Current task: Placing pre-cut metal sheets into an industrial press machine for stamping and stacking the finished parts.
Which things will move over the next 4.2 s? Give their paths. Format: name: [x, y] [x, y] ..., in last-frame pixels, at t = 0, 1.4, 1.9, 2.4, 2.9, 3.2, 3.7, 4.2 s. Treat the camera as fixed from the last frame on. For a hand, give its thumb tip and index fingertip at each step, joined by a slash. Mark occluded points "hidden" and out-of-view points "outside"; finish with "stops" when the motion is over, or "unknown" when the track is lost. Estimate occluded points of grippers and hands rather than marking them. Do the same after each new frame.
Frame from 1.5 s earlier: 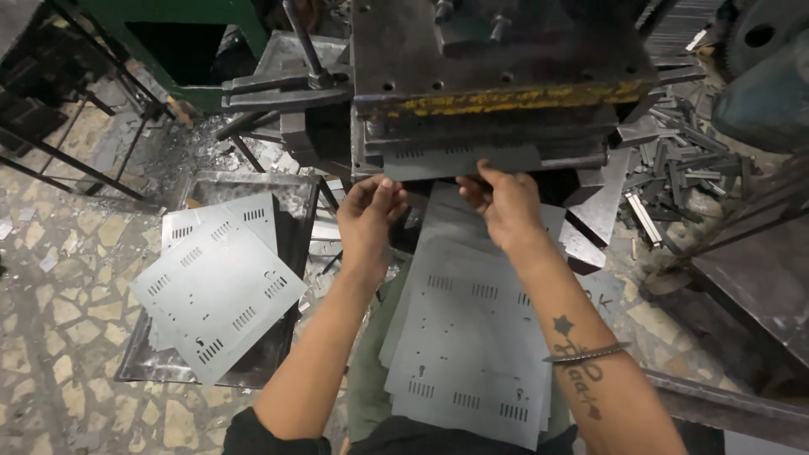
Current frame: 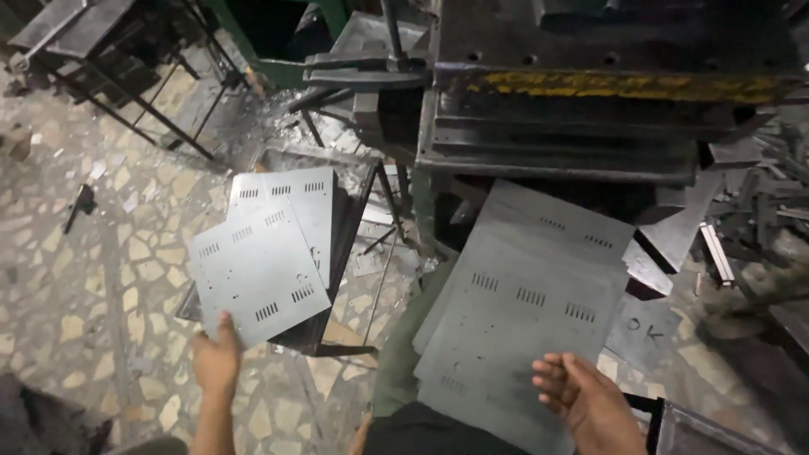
slotted grey metal sheet: [258, 274] [585, 154] [548, 154] [545, 148] [547, 156] [553, 168] [522, 353] [522, 353]
left hand: [224, 317]/[205, 338] [503, 169]/[509, 175] [467, 169]/[473, 170] [464, 165]/[473, 166] [469, 160]/[477, 163] [470, 182]/[475, 182] [396, 294]/[402, 296] [249, 257]/[209, 259]
right hand: [574, 357]/[549, 360] [606, 167]/[605, 172] [565, 167]/[563, 173] [567, 164]/[571, 174] [569, 165]/[572, 174] [573, 186]/[575, 199] [563, 409]/[535, 413] [599, 376]/[573, 375]

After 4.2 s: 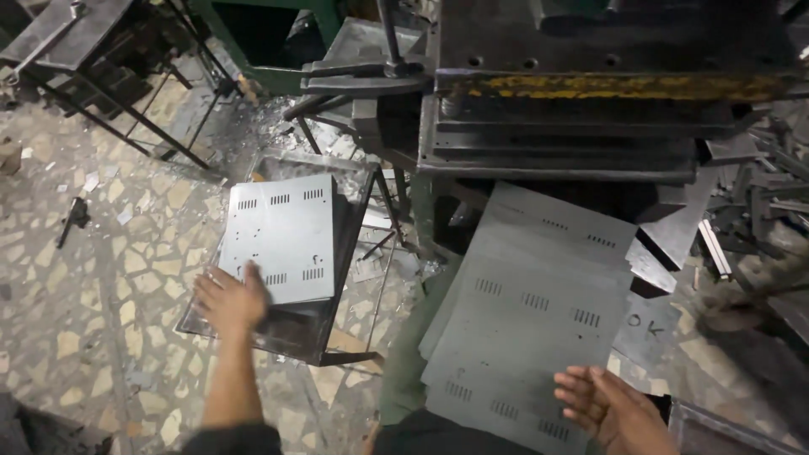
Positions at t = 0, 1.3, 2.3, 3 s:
slotted grey metal sheet: [278, 240] [300, 237] [290, 250] [596, 176]
left hand: [248, 266]/[208, 269] [287, 311]/[293, 305] [214, 330]/[228, 315] [504, 211]/[519, 213]
right hand: [602, 375]/[575, 374] [578, 361]/[553, 362] [543, 359]/[521, 361] [621, 219]/[612, 223]

